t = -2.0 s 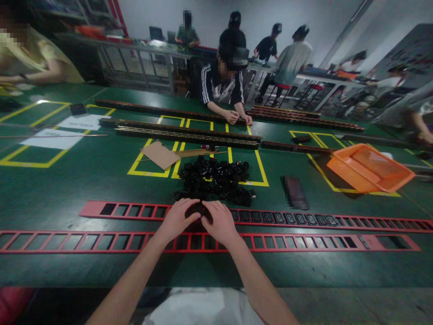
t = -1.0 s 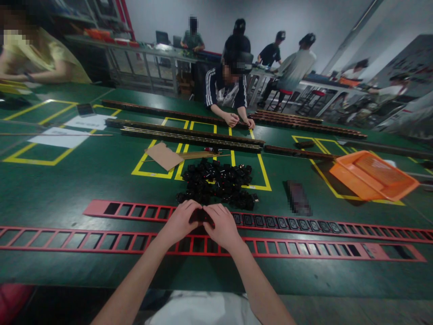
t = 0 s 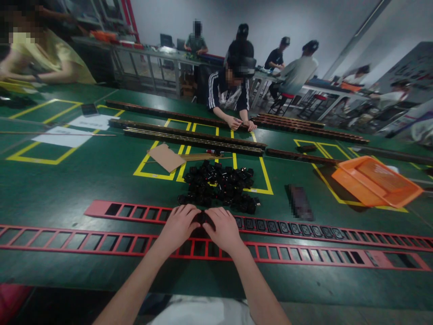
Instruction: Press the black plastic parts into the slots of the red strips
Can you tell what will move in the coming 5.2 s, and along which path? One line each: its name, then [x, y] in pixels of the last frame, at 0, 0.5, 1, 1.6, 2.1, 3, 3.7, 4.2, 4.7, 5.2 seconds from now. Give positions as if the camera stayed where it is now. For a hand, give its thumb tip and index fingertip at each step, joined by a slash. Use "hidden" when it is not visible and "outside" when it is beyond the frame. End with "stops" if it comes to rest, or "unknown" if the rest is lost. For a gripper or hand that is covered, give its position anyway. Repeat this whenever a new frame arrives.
black plastic part: hidden hidden hidden hidden hidden hidden hidden hidden [188, 184] [185, 194]
left hand: [196, 222]/[202, 214] [196, 222]/[201, 214] [196, 223]/[201, 216] [196, 222]/[201, 216] [196, 223]/[202, 214] [197, 223]/[201, 214] [186, 204]/[188, 193] [189, 183]/[195, 175] [182, 188]/[189, 182] [189, 197]/[189, 189]

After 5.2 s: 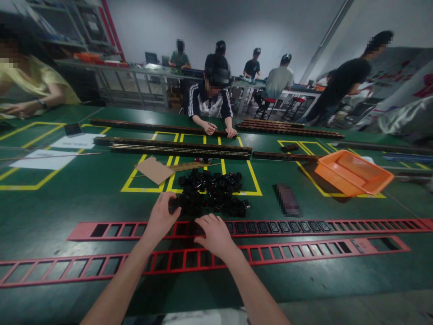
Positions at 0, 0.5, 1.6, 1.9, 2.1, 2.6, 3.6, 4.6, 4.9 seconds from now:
black plastic part: [174, 204] [191, 219] [201, 217] [203, 220] [202, 221] [199, 226] stops
left hand: [178, 206]/[177, 199] [196, 221]/[198, 210] [199, 224]/[198, 209] [201, 227]/[205, 213] [202, 229]/[205, 214] [196, 234]/[202, 219] stops
right hand: [195, 238]/[194, 221] [210, 238]/[205, 225] [210, 225]/[205, 211] [208, 226]/[207, 220] [206, 227]/[206, 214] [202, 234]/[200, 220] [202, 234]/[199, 222] [201, 234]/[198, 221] [201, 234]/[201, 217]

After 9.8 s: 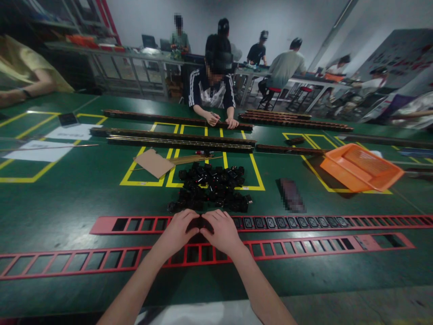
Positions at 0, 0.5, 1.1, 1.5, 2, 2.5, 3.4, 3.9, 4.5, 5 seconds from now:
red slotted strip: [259, 222] [259, 222] [259, 222] [259, 222] [259, 222] [259, 222] [259, 222] [262, 222] [272, 219] [275, 219]
black plastic part: [200, 222] [201, 223] [201, 223] [201, 223] [201, 223] [201, 223] [201, 223] [206, 222] [219, 219] [221, 218]
black plastic part: hidden hidden hidden [183, 175] [177, 179] [178, 196] [181, 219] [189, 221] [187, 220] [198, 215]
left hand: [196, 227]/[200, 218] [184, 195]/[187, 185] [179, 177]/[186, 161] [181, 179]/[187, 170] [180, 184]/[179, 175] [184, 200]/[184, 186] [186, 223]/[182, 213] [193, 223]/[194, 207] [193, 225]/[189, 213] [199, 221]/[201, 206]
right hand: [202, 229]/[201, 217] [201, 229]/[201, 217] [201, 230]/[201, 217] [201, 230]/[201, 217] [201, 230]/[201, 217] [201, 230]/[201, 217] [199, 232]/[199, 215] [205, 229]/[204, 217] [219, 225]/[217, 212] [220, 219]/[217, 209]

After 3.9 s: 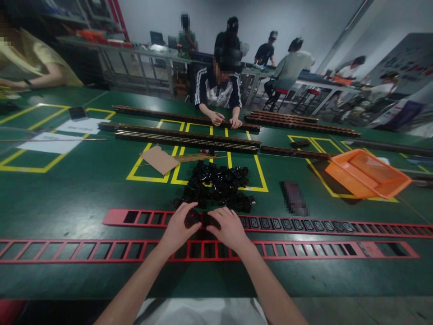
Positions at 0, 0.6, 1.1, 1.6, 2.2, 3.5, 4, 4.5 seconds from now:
red slotted strip: [265, 223] [276, 221] stops
black plastic part: [209, 220] [222, 217] [224, 217] hidden hidden hidden hidden hidden
black plastic part: [193, 218] [191, 217] [202, 212] [207, 219] [210, 213] stops
left hand: [197, 220]/[198, 204] [197, 222]/[193, 210] [203, 218]/[205, 204] [205, 224]/[211, 207] [205, 220]/[213, 205] [203, 222]/[213, 209] stops
right hand: [208, 227]/[207, 215] [222, 224]/[221, 211] [223, 218]/[221, 208] [206, 230]/[210, 216] [214, 220]/[212, 205] [216, 221]/[210, 208] [213, 220]/[213, 208] [212, 221]/[212, 208]

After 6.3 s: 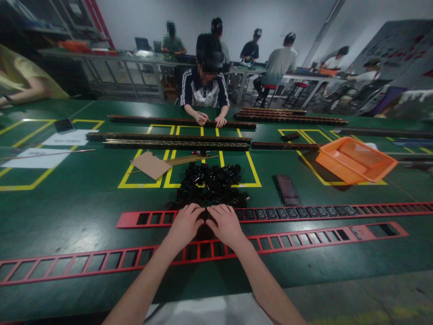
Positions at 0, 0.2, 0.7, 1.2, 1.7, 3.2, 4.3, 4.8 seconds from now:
black plastic part: hidden hidden hidden hidden hidden [186, 187] [194, 213] [195, 213]
left hand: [200, 219]/[206, 210] [200, 219]/[205, 211] [200, 220]/[206, 211] [200, 220]/[206, 210] [202, 219]/[207, 209] [188, 189]/[191, 186] [190, 218]/[188, 218] [191, 217]/[191, 211]
right hand: [208, 220]/[206, 209] [209, 220]/[206, 210] [209, 220]/[207, 210] [209, 220]/[207, 212] [210, 221]/[207, 211] [207, 221]/[207, 210] [202, 218]/[197, 207] [204, 219]/[197, 212]

